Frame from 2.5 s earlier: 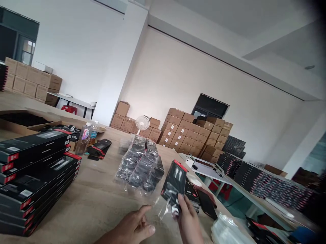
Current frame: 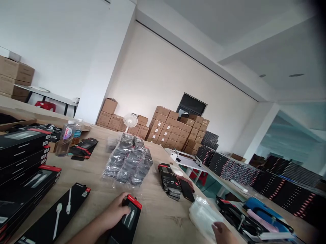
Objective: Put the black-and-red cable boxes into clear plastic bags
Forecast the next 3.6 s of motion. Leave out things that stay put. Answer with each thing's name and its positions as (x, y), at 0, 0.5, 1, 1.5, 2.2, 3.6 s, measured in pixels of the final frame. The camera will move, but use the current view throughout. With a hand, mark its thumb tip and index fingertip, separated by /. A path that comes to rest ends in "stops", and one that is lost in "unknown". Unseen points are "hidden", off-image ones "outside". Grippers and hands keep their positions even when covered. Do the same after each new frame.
black-and-red cable box: (126, 220) (126, 224) (124, 230) (121, 234) (128, 243) (128, 231)
clear plastic bag: hidden (200, 211) (147, 205) (145, 205) (144, 208) (144, 205)
left hand: (127, 210)/(133, 195) (136, 205)/(135, 215) (137, 213)/(135, 216) (139, 211)/(131, 216) (131, 236)/(134, 221) (133, 212)/(139, 207)
right hand: (209, 221)/(210, 226) (194, 207)/(196, 216) (139, 211)/(139, 216) (147, 226)/(139, 214) (144, 215)/(144, 220) (150, 220)/(149, 225)

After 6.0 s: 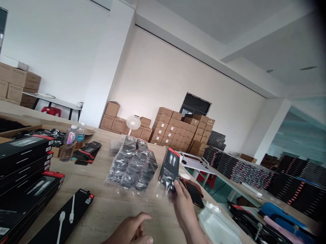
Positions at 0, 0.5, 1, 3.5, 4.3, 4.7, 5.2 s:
black-and-red cable box: (170, 169) (153, 156) (153, 154) (153, 154) (153, 154) hidden hidden
black-and-red cable box: (64, 220) (64, 220) (64, 220) (143, 232) (135, 240) outside outside
clear plastic bag: (169, 174) (153, 158) (153, 156) (153, 156) (153, 156) hidden hidden
clear plastic bag: hidden hidden hidden hidden (150, 224) (151, 223) (156, 218)
right hand: (173, 181)/(171, 179) (157, 154)/(156, 158) (170, 165)/(167, 167) unknown

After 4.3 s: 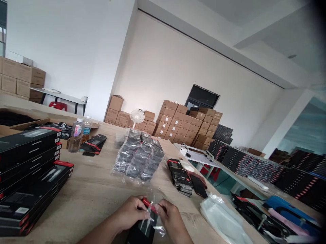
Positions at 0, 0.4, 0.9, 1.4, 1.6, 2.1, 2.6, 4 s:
black-and-red cable box: (143, 225) (142, 227) (142, 227) (142, 227) (143, 227) (143, 227) (143, 230) (133, 234)
clear plastic bag: (155, 211) (156, 210) (161, 207) (160, 207) (161, 207) (160, 207) (158, 206) (153, 208)
left hand: (150, 217)/(151, 216) (151, 215)/(152, 218) (149, 210)/(150, 214) (148, 211)/(150, 215) (148, 210)/(150, 214) (148, 214)/(152, 216) (149, 212)/(151, 223) (139, 223)/(144, 204)
right hand: (156, 204)/(158, 214) (158, 222)/(159, 228) (168, 220)/(162, 215) (168, 217)/(164, 213) (166, 216)/(163, 217) (169, 218)/(165, 211) (159, 209)/(155, 209) (159, 215)/(153, 217)

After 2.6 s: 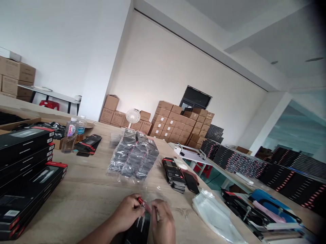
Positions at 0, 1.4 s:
black-and-red cable box: (138, 225) (129, 230)
left hand: (144, 208)/(146, 218) (134, 219)/(139, 201)
right hand: (153, 204)/(149, 205) (153, 210)/(147, 213)

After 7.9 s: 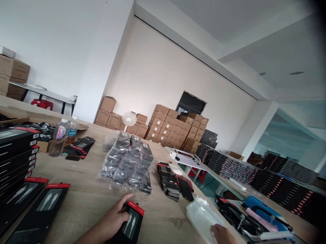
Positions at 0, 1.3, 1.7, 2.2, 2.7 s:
black-and-red cable box: (127, 226) (126, 234) (127, 235) (133, 243) outside
clear plastic bag: (204, 220) (143, 214) (146, 211) (149, 212) (149, 219)
left hand: (128, 218)/(136, 201) (137, 219)/(132, 225) (137, 223)/(139, 224) (130, 243)/(138, 223) outside/(135, 220)
right hand: (212, 221)/(213, 229) (147, 225)/(147, 222) (150, 221)/(148, 219) (150, 220)/(148, 224) (147, 223)/(144, 228)

